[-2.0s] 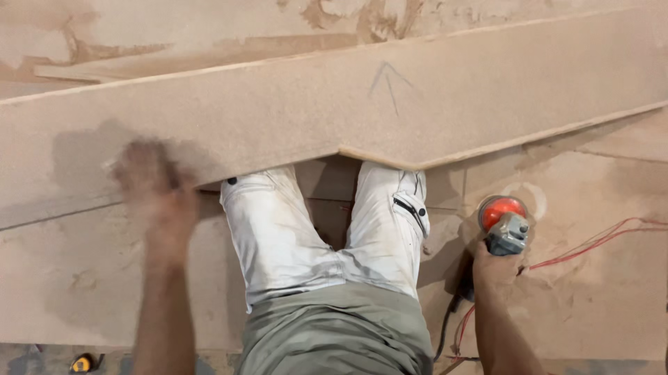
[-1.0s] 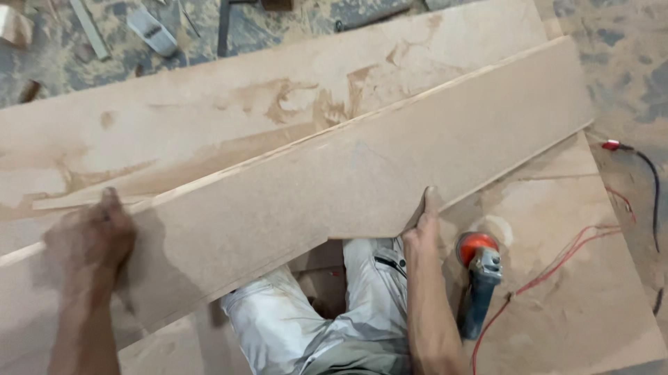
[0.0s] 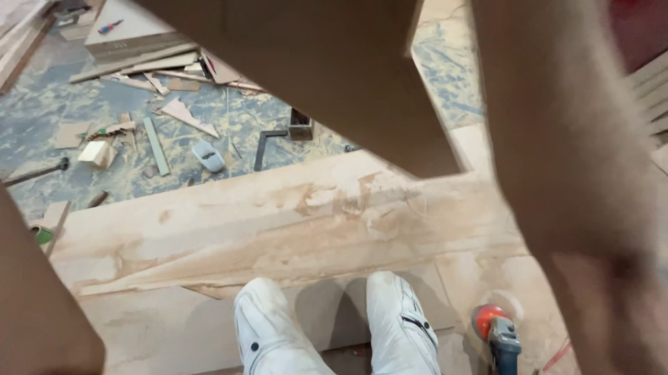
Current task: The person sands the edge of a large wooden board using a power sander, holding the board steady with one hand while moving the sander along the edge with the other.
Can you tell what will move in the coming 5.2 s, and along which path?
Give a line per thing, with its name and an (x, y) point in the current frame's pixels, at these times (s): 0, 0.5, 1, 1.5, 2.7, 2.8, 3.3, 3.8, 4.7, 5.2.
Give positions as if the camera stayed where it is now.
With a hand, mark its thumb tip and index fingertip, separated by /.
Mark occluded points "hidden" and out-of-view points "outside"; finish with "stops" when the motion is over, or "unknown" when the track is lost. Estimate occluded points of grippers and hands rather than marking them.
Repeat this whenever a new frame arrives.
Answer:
long notched wooden board: (324, 52) (257, 148) (272, 153) (354, 135) (310, 104) (312, 115) (322, 104) (289, 92) (258, 102) (267, 102)
left hand: (43, 17)/outside (136, 195)/(142, 163) (193, 167)/(211, 148) (285, 186)/(282, 179) (285, 94)/(261, 72) (290, 104)/(264, 77) (296, 104)/(270, 78) (263, 78)/(250, 61) (284, 75)/(288, 75) (296, 84)/(297, 82)
right hand: (276, 71)/(287, 9) (274, 169)/(285, 134) (324, 172)/(332, 151) (387, 150)/(403, 141) (469, 190)/(497, 175) (457, 162)/(489, 138) (449, 95)/(465, 86) (422, 71)/(438, 58) (238, 86)/(250, 87) (247, 80)/(249, 85)

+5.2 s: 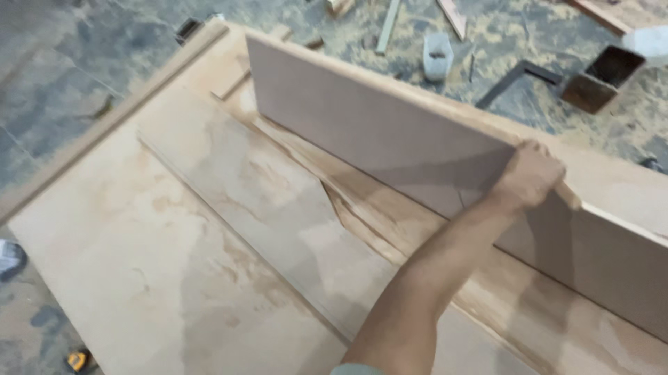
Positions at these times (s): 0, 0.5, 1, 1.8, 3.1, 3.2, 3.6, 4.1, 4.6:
long notched wooden board: (491, 175) (480, 174) (517, 187) (519, 189) (529, 194) (531, 196) (536, 195) (522, 188) (543, 193)
power sander with orange disc: hidden outside outside (645, 236) outside outside outside outside outside
left hand: (544, 181)/(547, 179) (515, 171)/(523, 149) (529, 186)/(538, 148) (531, 181)/(538, 147) (531, 188)/(530, 159) (529, 188)/(530, 158) (530, 188)/(531, 161) (525, 180)/(524, 155) (554, 185)/(560, 157)
right hand: (512, 129)/(501, 139) outside outside (590, 260)/outside outside outside outside outside (629, 271)/outside

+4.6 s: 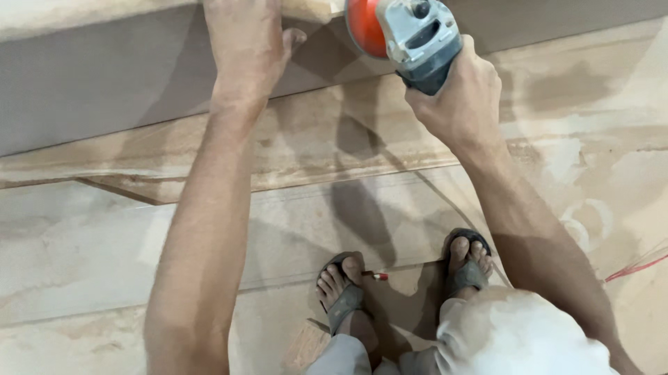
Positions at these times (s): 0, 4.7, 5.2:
power sander with orange disc: (420, 44) (463, 53) (622, 39)
right hand: (407, 80)/(446, 57) (444, 80)/(479, 57) (587, 60)/(610, 43)

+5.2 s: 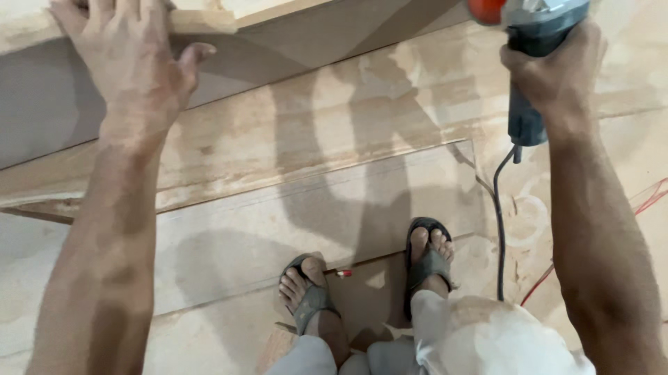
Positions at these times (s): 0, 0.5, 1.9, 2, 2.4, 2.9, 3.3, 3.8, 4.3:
long notched wooden board: (214, 57) (141, 77) (87, 114) (69, 116) (53, 109) (55, 111) (62, 115) (71, 115) (58, 108)
power sander with orange disc: (539, 29) (397, 41) (573, 27) (523, 33) (354, 52) (380, 35) (444, 35) (531, 14) (416, 37)
left hand: (201, 53)/outside (232, 65)/(198, 9) (193, 97)/(149, 78) (201, 95)/(161, 71) (238, 70)/(197, 27) (242, 75)/(204, 45) (243, 72)/(205, 43) (236, 72)/(199, 47) (252, 65)/(216, 26)
right hand: (509, 51)/(528, 34) (386, 85)/(424, 53) (528, 67)/(571, 34) (487, 77)/(534, 33) (352, 97)/(387, 68) (377, 85)/(417, 50) (426, 75)/(469, 48) (501, 54)/(529, 32) (405, 79)/(440, 41)

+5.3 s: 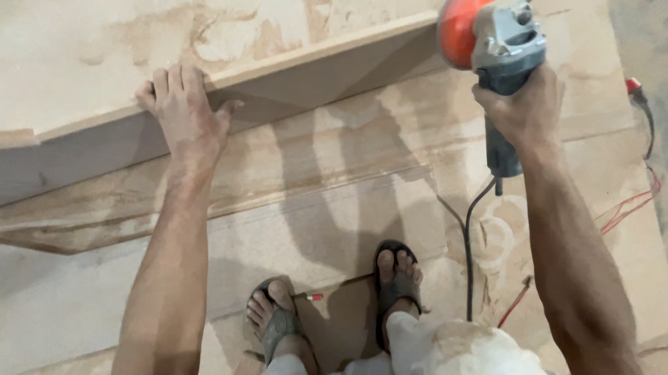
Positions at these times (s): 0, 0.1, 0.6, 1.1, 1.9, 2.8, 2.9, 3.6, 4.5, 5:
long notched wooden board: (68, 156) (70, 160) (6, 175) (49, 156) (106, 142) (110, 140) (114, 138) (101, 144) (86, 148) (94, 140)
power sander with orange disc: (505, 57) (515, 57) (372, 99) (384, 85) (559, 46) (564, 39) (564, 42) (458, 55) (388, 78) (551, 39)
left hand: (238, 108)/(206, 86) (236, 111)/(203, 89) (234, 111)/(196, 73) (241, 101)/(207, 75) (240, 101)/(209, 82) (233, 104)/(206, 87) (235, 100)/(205, 83) (234, 102)/(204, 84) (235, 98)/(200, 74) (231, 97)/(202, 78)
right hand: (476, 89)/(496, 69) (481, 92)/(501, 73) (367, 134)/(398, 105) (379, 125)/(410, 96) (522, 73)/(535, 63) (529, 66)/(549, 43) (528, 70)/(546, 50) (444, 94)/(474, 62) (386, 111)/(415, 78) (512, 70)/(533, 53)

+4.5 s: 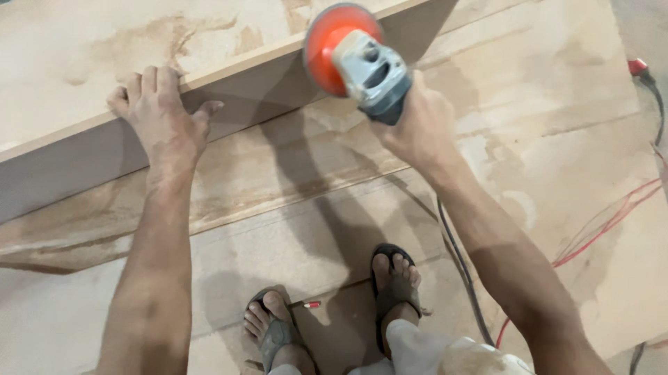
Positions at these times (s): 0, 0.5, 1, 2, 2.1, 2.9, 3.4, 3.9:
long notched wooden board: (68, 165) (77, 155) (57, 162) (73, 156) (70, 151) (78, 148) (59, 155) (57, 152)
power sander with orange disc: (372, 77) (539, 28) (397, 59) (513, 38) (476, 42) (504, 23) (396, 55) (415, 47)
left hand: (219, 106)/(181, 83) (216, 104)/(184, 87) (223, 99)/(182, 73) (222, 102)/(183, 79) (222, 101)/(184, 77) (217, 99)/(184, 82) (222, 96)/(176, 65) (220, 97)/(183, 74)
right hand: (371, 111)/(399, 77) (501, 63)/(522, 43) (384, 99)/(415, 65) (482, 66)/(505, 45) (448, 80)/(480, 49) (477, 61)/(503, 32) (385, 94)/(411, 64) (402, 90)/(429, 51)

